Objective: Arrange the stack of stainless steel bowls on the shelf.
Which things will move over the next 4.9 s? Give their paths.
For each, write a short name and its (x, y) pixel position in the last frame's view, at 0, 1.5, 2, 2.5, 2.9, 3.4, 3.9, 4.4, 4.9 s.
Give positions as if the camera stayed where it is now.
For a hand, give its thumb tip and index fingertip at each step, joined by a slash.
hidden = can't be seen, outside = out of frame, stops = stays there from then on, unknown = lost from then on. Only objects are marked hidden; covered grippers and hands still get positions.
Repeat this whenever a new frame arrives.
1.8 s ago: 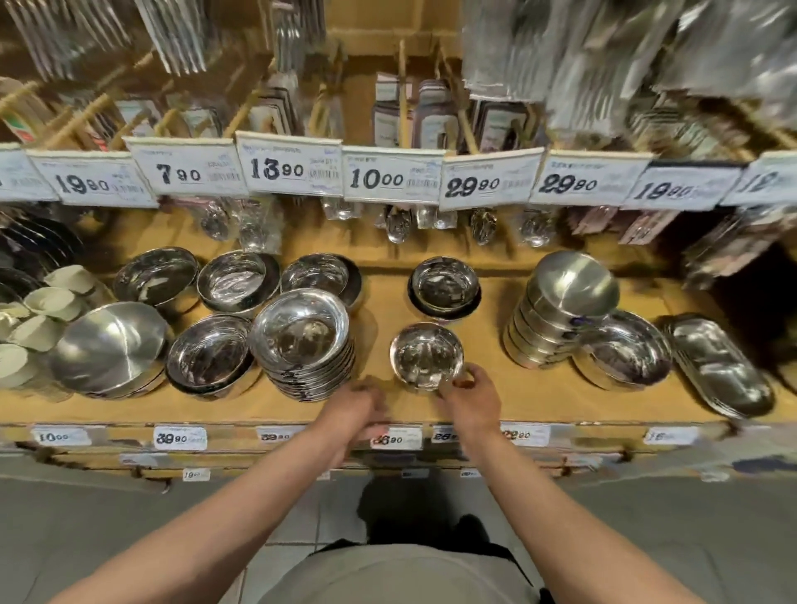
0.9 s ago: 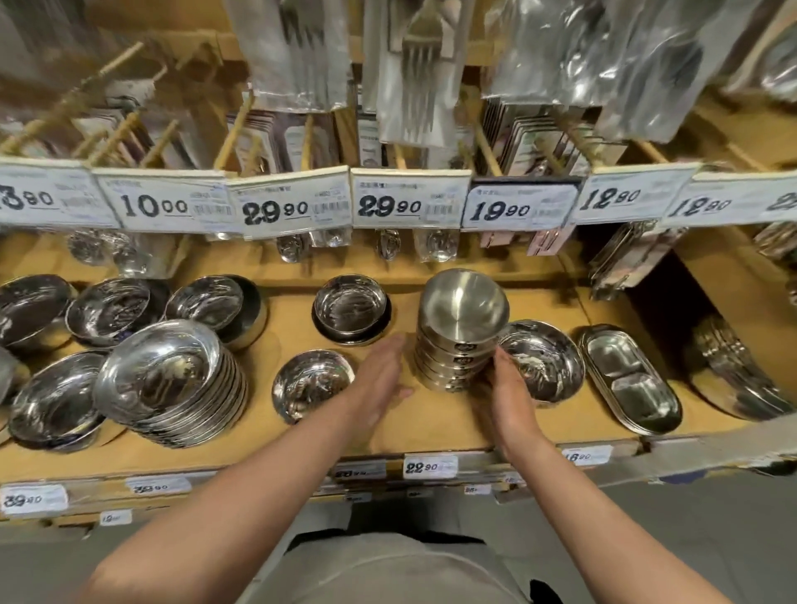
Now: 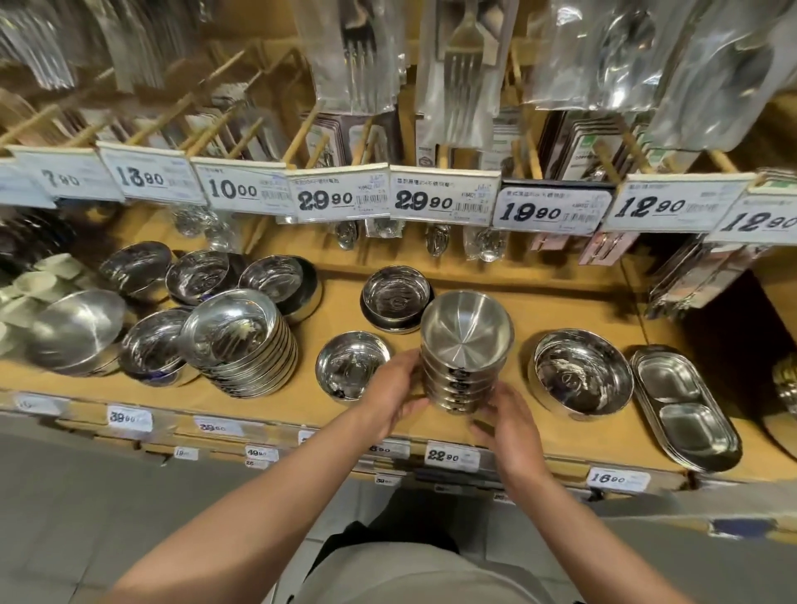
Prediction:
small shiny steel bowl: (397, 294) (391, 295) (340, 291) (286, 291) (277, 291) (251, 286) (319, 343) (351, 355) (344, 354)
wide-rimmed shallow steel bowl: (394, 319) (394, 319) (394, 319) (394, 300) (378, 291) (337, 335) (380, 436) (383, 444) (320, 372)
left hand: (418, 352)/(438, 354) (365, 295)/(361, 279) (315, 287)/(318, 272) (254, 288)/(257, 266) (240, 288)/(251, 272) (220, 289)/(226, 271) (290, 349)/(294, 337) (323, 330)/(333, 335) (297, 319)/(283, 336)
right hand: (495, 387)/(488, 378) (380, 358)/(371, 342) (377, 328)/(379, 313) (406, 313)/(415, 326) (384, 310)/(403, 311) (356, 368)/(368, 356) (393, 478)/(409, 459) (395, 489)/(414, 469) (345, 420)/(361, 398)

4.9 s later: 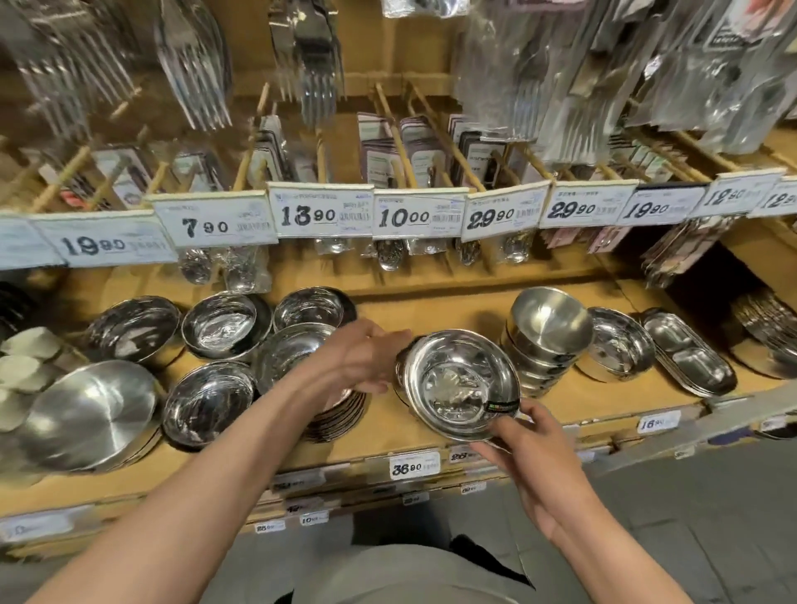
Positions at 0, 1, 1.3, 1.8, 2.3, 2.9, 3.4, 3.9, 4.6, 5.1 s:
small shiny steel bowl: (425, 395) (425, 395) (425, 395) (425, 395) (425, 395) (425, 395) (425, 395) (429, 404) (441, 423) (437, 422)
small shiny steel bowl: (431, 369) (434, 366) (434, 366) (434, 366) (434, 366) (434, 366) (423, 371) (429, 368) (442, 388) (440, 385)
wide-rimmed shallow steel bowl: (462, 384) (301, 364) (303, 365) (305, 363) (308, 365) stops
left hand: (417, 339)/(400, 360) (250, 363)/(260, 341) (252, 348)/(265, 337) (258, 368)/(260, 353) (262, 364)/(261, 350) (261, 363)/(264, 351) (312, 339)/(319, 333) (413, 388)/(407, 374) (413, 393)/(413, 403) (406, 390)/(409, 383)
right hand: (485, 424)/(490, 400) (347, 367)/(350, 364) (351, 370)/(356, 368) (352, 373)/(357, 365) (354, 371)/(355, 374) (355, 371)/(353, 371) (438, 360)/(439, 362) (450, 381)/(455, 376) (469, 391)/(478, 389) (469, 392)/(471, 405)

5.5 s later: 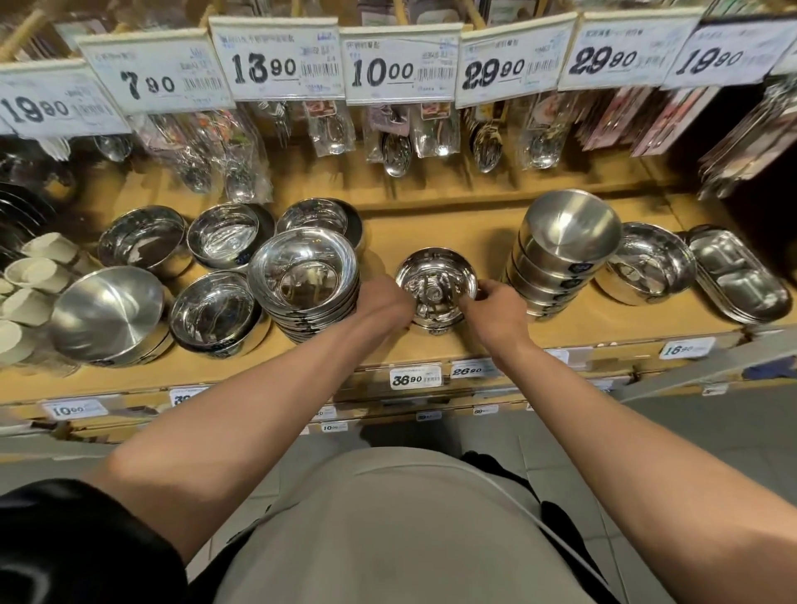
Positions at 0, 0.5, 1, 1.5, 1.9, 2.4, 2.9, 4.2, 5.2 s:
small shiny steel bowl: (214, 310) (214, 310) (214, 310) (214, 310) (214, 310) (214, 310) (218, 309) (133, 298) (303, 276)
medium shiny steel bowl: (227, 347) (227, 347) (227, 347) (227, 347) (227, 347) (227, 347) (227, 347) (222, 318) (324, 412)
left hand: (401, 295)/(391, 291) (404, 292)/(401, 303) (386, 312)/(394, 319) (199, 379)/(209, 374) (124, 401)/(119, 408) (161, 356)/(161, 361) (196, 328)/(171, 326) (94, 330)/(99, 332) (245, 283)/(249, 282)
right hand: (463, 297)/(461, 298) (466, 293)/(465, 295) (478, 307)/(478, 314) (440, 318)/(432, 316) (347, 366)/(337, 371) (314, 374)/(304, 369) (287, 377)/(274, 372) (225, 339)/(235, 348) (327, 448)/(351, 429)

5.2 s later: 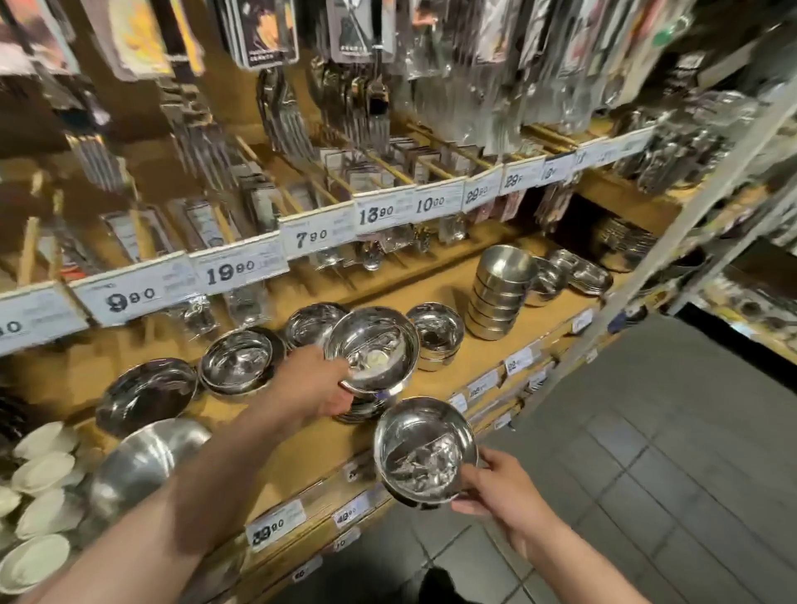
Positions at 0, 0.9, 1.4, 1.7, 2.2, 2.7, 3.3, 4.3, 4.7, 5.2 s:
small shiny steel bowl: (371, 350) (566, 321) (558, 287) (554, 266) (549, 267) (571, 231) (547, 244) (504, 287) (473, 325) (450, 299)
medium shiny steel bowl: (425, 451) (660, 326) (652, 302) (645, 291) (637, 287) (601, 274) (544, 266) stops
left hand: (340, 368)/(333, 370) (543, 333)/(542, 338) (548, 295)/(524, 300) (542, 283)/(547, 282) (534, 282)/(547, 283) (552, 254)/(568, 255) (536, 265)/(537, 272) (500, 316)/(493, 322) (466, 359)/(468, 362) (426, 325)/(447, 339)
right hand: (448, 471)/(449, 454) (680, 346)/(682, 343) (675, 317)/(670, 316) (666, 303)/(660, 304) (663, 295)/(655, 290) (623, 282)/(622, 282) (565, 267)/(567, 270) (573, 281)/(566, 292) (546, 315)/(548, 320) (467, 301)/(462, 293)

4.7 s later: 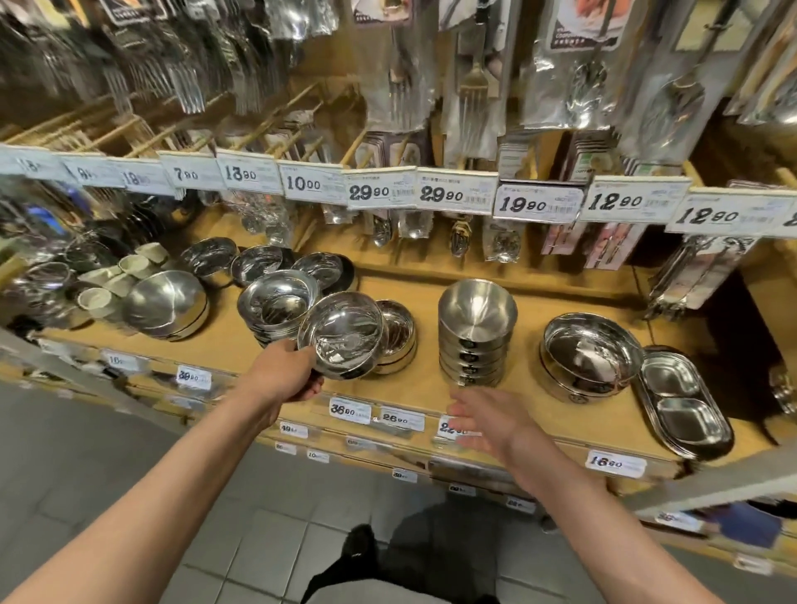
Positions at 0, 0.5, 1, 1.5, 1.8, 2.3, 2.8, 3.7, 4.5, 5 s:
small shiny steel bowl: (391, 333) (391, 333) (391, 333) (376, 350) stops
small shiny steel bowl: (341, 335) (351, 300) (381, 312) (377, 319) stops
left hand: (307, 358)/(318, 364) (319, 309)/(317, 331) (351, 312)/(351, 316) (346, 321)/(352, 319) (348, 324)/(351, 317) (347, 326)/(351, 328) (346, 318)/(350, 317) (354, 344)/(360, 359) (578, 355)/(564, 351) (560, 350)/(564, 337)
right hand: (451, 389)/(449, 395) (372, 313)/(388, 305) (393, 333)/(395, 336) (394, 337)/(389, 340) (397, 335)/(391, 346) (398, 331)/(397, 335) (398, 325)/(427, 327) (425, 373)/(411, 376) (651, 361)/(637, 358) (628, 371)/(629, 377)

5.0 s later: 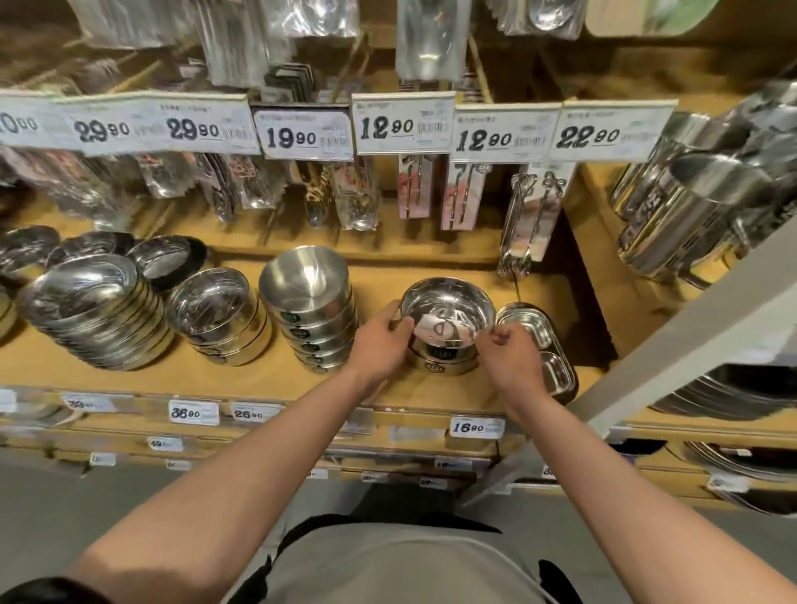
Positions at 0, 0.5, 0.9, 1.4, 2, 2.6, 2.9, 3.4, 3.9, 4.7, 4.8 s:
wide-rimmed shiny steel bowl: outside outside outside outside outside outside outside outside (28, 320) outside outside
left hand: (408, 316)/(416, 302) (403, 312)/(407, 297) (393, 328)/(398, 337) (233, 406)/(251, 411) outside outside outside outside outside outside outside
right hand: (476, 330)/(481, 337) (471, 332)/(485, 337) (489, 334)/(495, 338) (382, 380)/(372, 375) (30, 407)/(23, 416) outside outside outside outside/(15, 341) outside/(9, 318) outside

